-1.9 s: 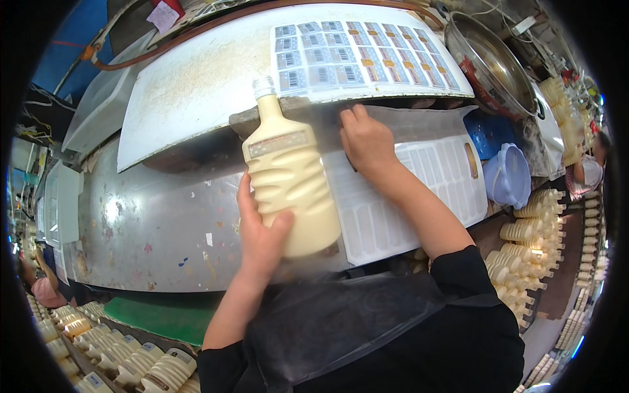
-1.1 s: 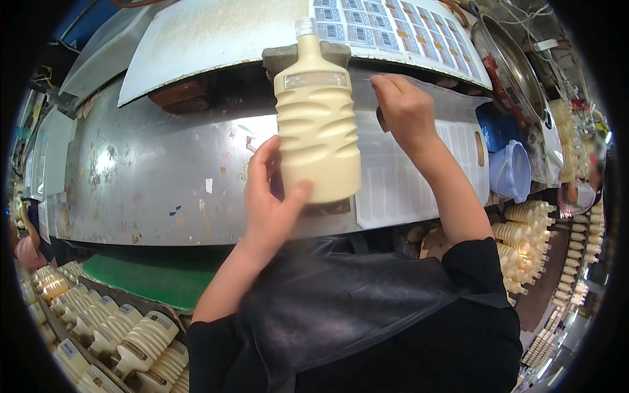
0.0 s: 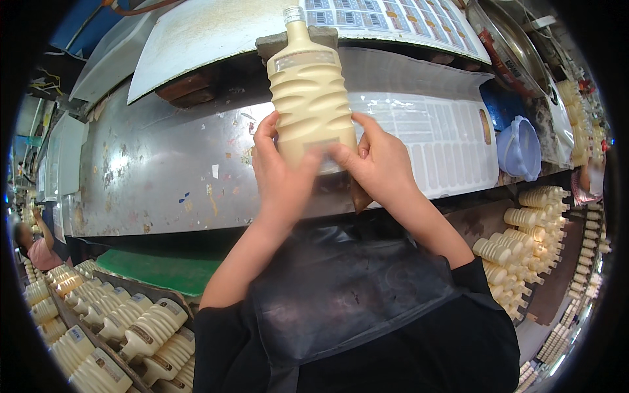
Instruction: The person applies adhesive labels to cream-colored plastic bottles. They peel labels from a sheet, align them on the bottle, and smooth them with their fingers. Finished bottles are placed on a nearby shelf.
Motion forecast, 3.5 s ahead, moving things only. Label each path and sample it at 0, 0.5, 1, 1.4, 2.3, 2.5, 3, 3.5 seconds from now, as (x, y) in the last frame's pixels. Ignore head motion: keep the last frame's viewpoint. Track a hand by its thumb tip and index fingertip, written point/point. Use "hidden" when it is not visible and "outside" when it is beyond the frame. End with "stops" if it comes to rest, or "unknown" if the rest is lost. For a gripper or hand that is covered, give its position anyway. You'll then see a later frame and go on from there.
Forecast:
barcode label: (321, 152) (320, 151) (321, 149) (320, 148) (319, 149) (319, 149) (323, 151) (336, 147)
brown scraper card: (360, 196) (356, 191) (368, 193) (366, 196) (365, 196) (365, 196) (375, 190) (377, 188)
left hand: (316, 146)/(276, 117) (310, 142)/(274, 115) (310, 157)/(275, 122) (314, 149)/(277, 122) (311, 147)/(277, 120) (310, 148)/(278, 119) (309, 160)/(274, 123) (324, 168)/(282, 128)
right hand: (330, 147)/(354, 119) (324, 143)/(348, 123) (333, 153)/(347, 122) (326, 152)/(350, 135) (325, 147)/(348, 125) (325, 147)/(348, 125) (347, 133)/(344, 128) (353, 135)/(346, 121)

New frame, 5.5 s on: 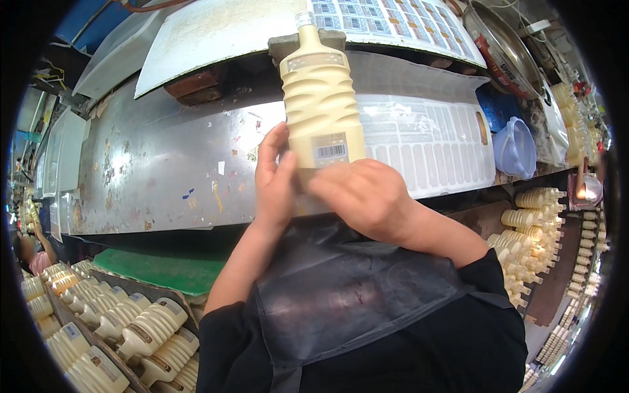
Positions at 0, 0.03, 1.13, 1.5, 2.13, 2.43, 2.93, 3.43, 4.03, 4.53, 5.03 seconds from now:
brown scraper card: (309, 178) (308, 179) (306, 182) (305, 183) (350, 153) (351, 116) (320, 161) (344, 151) (349, 154) (358, 149) (361, 146)
left hand: (297, 153)/(283, 124) (294, 150)/(283, 123) (294, 136)/(289, 122) (290, 141)/(288, 122) (323, 149)/(280, 117) (313, 133)/(284, 112) (290, 126)/(283, 113) (296, 126)/(279, 108) (302, 142)/(277, 116) (319, 138)/(283, 112) (326, 157)/(280, 118)
right hand: (341, 175)/(327, 167) (343, 170)/(332, 159) (327, 198)/(318, 186) (330, 194)/(315, 183) (358, 146)/(368, 126) (358, 115)/(364, 96) (346, 175)/(339, 165) (366, 163)/(359, 157) (356, 143)/(367, 124) (363, 140)/(373, 125) (365, 137)/(376, 122)

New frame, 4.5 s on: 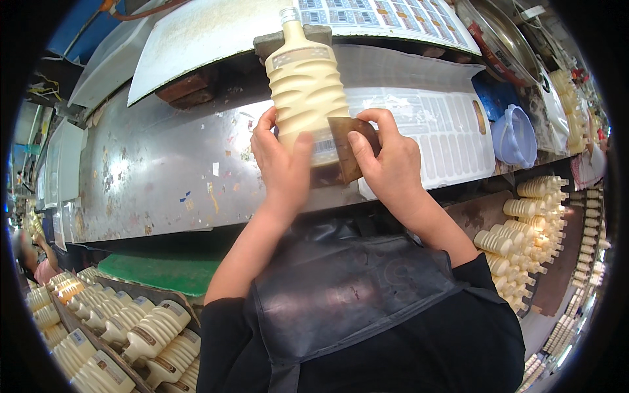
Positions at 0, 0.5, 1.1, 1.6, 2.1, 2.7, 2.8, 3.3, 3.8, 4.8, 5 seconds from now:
cream ribbed bottle: (308, 95) (308, 96) (309, 95) (310, 95) (310, 97) (307, 98) (307, 98) (271, 119) (272, 123) (306, 98) (307, 98)
barcode label: (321, 143) (318, 142) (319, 143) (321, 141) (324, 139) (319, 149) (317, 150) (309, 150) (313, 154) (321, 145) (321, 144)
brown scraper card: (350, 144) (353, 141) (357, 130) (332, 145) (302, 164) (351, 132) (358, 127) (313, 180) (340, 148) (365, 178) (360, 180)
left hand: (310, 135)/(272, 111) (318, 154)/(270, 116) (302, 149)/(270, 122) (294, 149)/(278, 128) (270, 141)/(279, 130) (257, 56)/(285, 49) (256, 52)/(285, 48) (215, 78)/(232, 72) (210, 83)/(227, 76) (300, 138)/(272, 110) (307, 151)/(274, 116)
right hand: (354, 135)/(364, 118) (356, 132)/(366, 115) (364, 131)/(367, 116) (351, 166)/(342, 155) (323, 192)/(307, 178) (358, 130)/(362, 112) (363, 128)/(364, 111) (339, 195)/(330, 183) (350, 156)/(348, 137) (344, 130)/(347, 121) (349, 132)/(348, 127)

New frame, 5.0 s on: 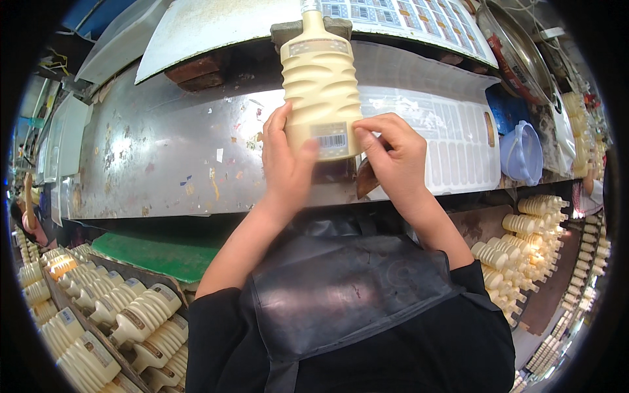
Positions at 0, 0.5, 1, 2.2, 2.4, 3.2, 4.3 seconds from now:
left hand: (316, 145)/(285, 106) (317, 157)/(286, 109) (327, 165)/(288, 110) (324, 158)/(288, 110) (316, 150)/(284, 107) (318, 136)/(297, 101) (327, 136)/(281, 96)
right hand: (361, 130)/(360, 124) (353, 137)/(351, 127) (354, 132)/(351, 123) (354, 137)/(352, 120) (354, 139)/(351, 123) (355, 123)/(356, 116) (346, 122)/(359, 115)

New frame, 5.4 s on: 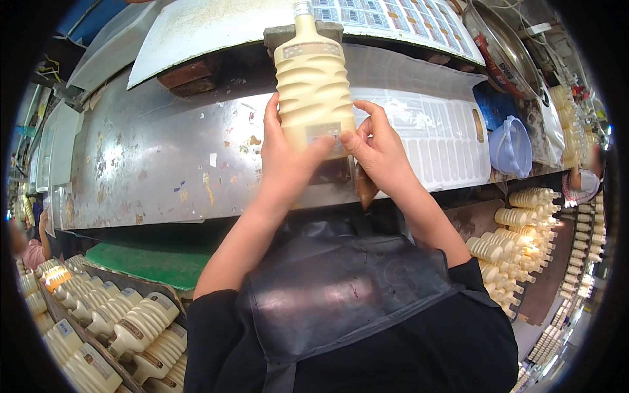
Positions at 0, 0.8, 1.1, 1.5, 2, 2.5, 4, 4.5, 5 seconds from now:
brown scraper card: (366, 185) (365, 189) (371, 189) (365, 187) (366, 189) (369, 190) (378, 181) (369, 125) (330, 146)
left hand: (329, 138)/(277, 98) (316, 139)/(274, 98) (322, 141)/(274, 99) (320, 151)/(275, 97) (310, 132)/(276, 97) (308, 129)/(277, 97) (311, 146)/(278, 107) (313, 159)/(278, 114) (309, 158)/(279, 119)
right hand: (335, 142)/(357, 106) (328, 144)/(345, 110) (329, 146)/(343, 116) (324, 140)/(344, 117) (323, 143)/(347, 116) (327, 151)/(346, 112) (354, 134)/(351, 124) (370, 133)/(372, 117) (339, 179)/(328, 168)

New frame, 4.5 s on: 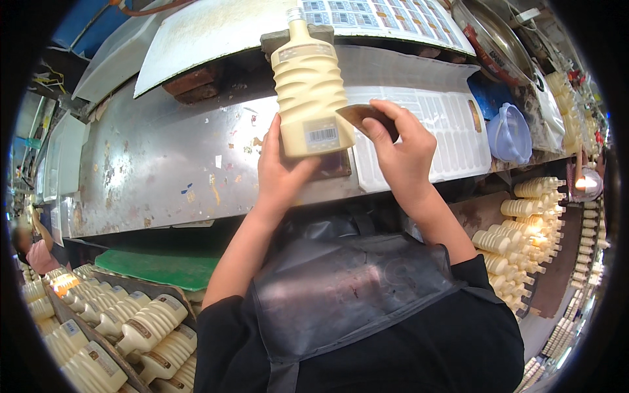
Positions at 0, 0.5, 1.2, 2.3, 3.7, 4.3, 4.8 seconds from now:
cream ribbed bottle: (310, 89) (307, 92) (305, 93) (278, 101) (181, 345) outside outside
barcode label: (321, 134) (325, 132) (321, 138) hidden hidden outside hidden
brown scraper card: (365, 119) (327, 139) (352, 137) (265, 130) (248, 96) (164, 107) (161, 86)
left hand: (313, 156)/(278, 115) (310, 155)/(279, 119) (310, 158)/(275, 123) (250, 60)/(255, 61) (160, 335)/(128, 328) unknown
right hand: (365, 126)/(367, 110) (338, 171)/(326, 159) (357, 128)/(364, 119) (289, 143)/(275, 136) (239, 78)/(227, 74) (143, 89)/(142, 92) (142, 78)/(145, 80)

